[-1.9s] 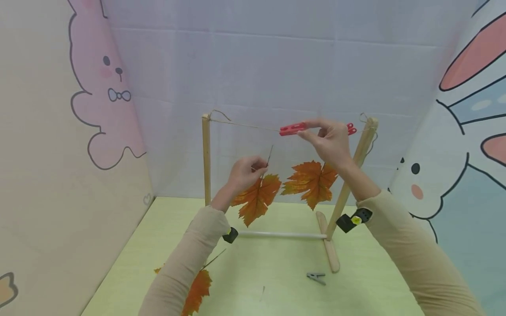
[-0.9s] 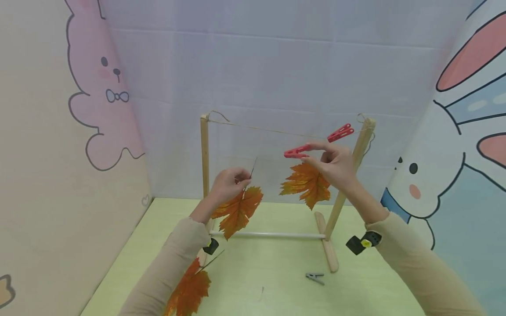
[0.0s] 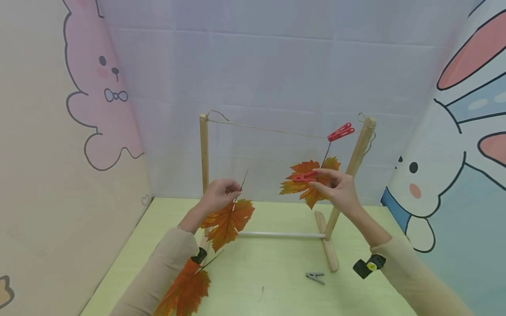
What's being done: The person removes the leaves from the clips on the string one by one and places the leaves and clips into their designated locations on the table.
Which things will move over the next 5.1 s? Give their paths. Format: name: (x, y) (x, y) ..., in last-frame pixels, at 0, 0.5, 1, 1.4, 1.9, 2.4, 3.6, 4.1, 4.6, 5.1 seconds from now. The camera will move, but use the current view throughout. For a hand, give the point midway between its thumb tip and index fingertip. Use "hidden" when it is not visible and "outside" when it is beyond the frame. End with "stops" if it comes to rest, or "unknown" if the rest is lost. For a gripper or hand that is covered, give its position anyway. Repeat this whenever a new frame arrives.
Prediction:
orange maple leaf: (229, 220) (226, 226) (218, 244) (215, 253) (214, 263) (212, 277) (215, 291) (218, 292) stops
red clothespin: (304, 176) (308, 190) (313, 207) (314, 215) (315, 225) (314, 233) (315, 253) (315, 255) (312, 258) (311, 260)
left hand: (240, 193) (236, 198) (233, 213) (230, 221) (229, 231) (228, 243) (230, 260) stops
right hand: (311, 179) (315, 192) (318, 207) (318, 215) (319, 224) (318, 232) (318, 251) (317, 253) (316, 257) (314, 261)

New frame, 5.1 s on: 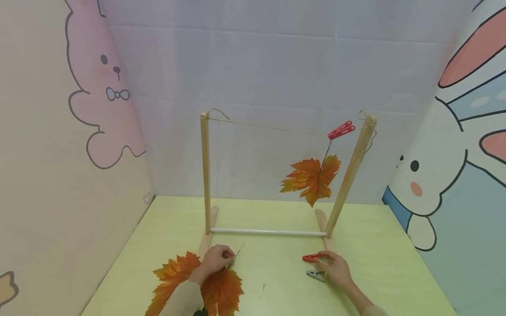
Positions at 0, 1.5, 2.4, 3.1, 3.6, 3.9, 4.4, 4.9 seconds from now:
left hand: (233, 259) (230, 254) (235, 238) (241, 220) (252, 204) (253, 193) (257, 177) (266, 170)
right hand: (315, 259) (316, 259) (325, 239) (332, 225) (339, 210) (342, 202) (346, 192) (347, 179)

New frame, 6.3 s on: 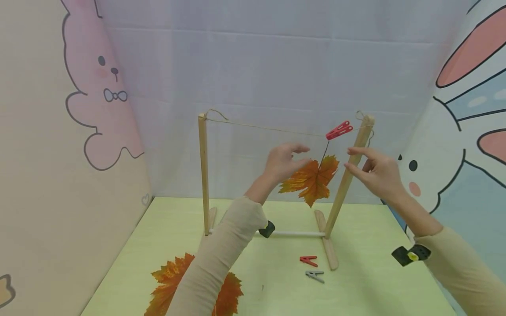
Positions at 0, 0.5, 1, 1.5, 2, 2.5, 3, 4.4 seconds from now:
left hand: (309, 155) (320, 152) (325, 153) (325, 155) stops
right hand: (346, 159) (347, 157) (347, 159) (348, 157) (349, 152) (355, 134) (347, 127) (347, 133)

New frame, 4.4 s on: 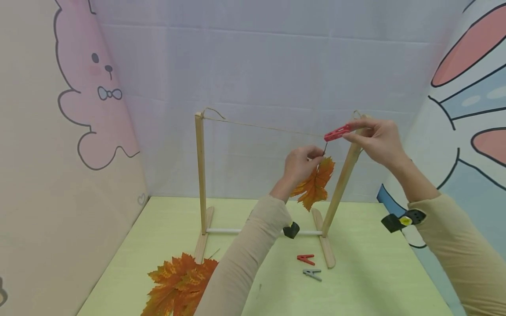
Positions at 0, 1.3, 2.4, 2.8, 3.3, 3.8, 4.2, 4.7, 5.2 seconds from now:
orange maple leaf: (314, 183) (301, 194) (277, 205) (267, 211) (255, 219) (244, 235) (236, 248) (233, 261) (232, 281)
red clothespin: (338, 133) (339, 123) (331, 148) (328, 162) (322, 186) (313, 208) (308, 220) (306, 234) (303, 244)
left hand: (323, 157) (307, 165) (283, 174) (273, 178) (260, 187) (253, 205) (248, 216) (247, 232) (248, 251)
right hand: (345, 132) (348, 123) (339, 149) (335, 164) (327, 186) (317, 209) (312, 221) (308, 235) (304, 245)

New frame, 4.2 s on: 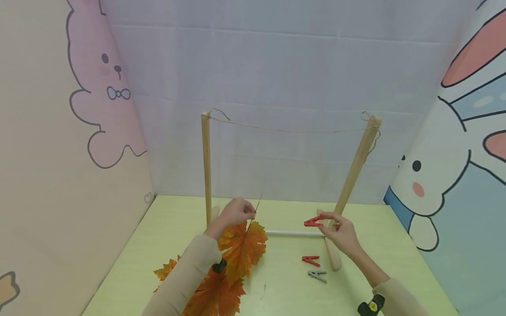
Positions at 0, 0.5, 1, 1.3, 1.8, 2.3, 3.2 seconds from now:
orange maple leaf: (242, 248) (239, 261) (238, 281) (240, 288) (243, 295) (242, 298) (244, 300)
red clothespin: (314, 221) (312, 235) (308, 245) (306, 249) (305, 256) (298, 264) (295, 269)
left hand: (254, 216) (253, 232) (253, 251) (254, 256) (255, 266) (254, 274) (255, 274)
right hand: (318, 222) (314, 236) (310, 246) (309, 249) (307, 255) (300, 263) (299, 270)

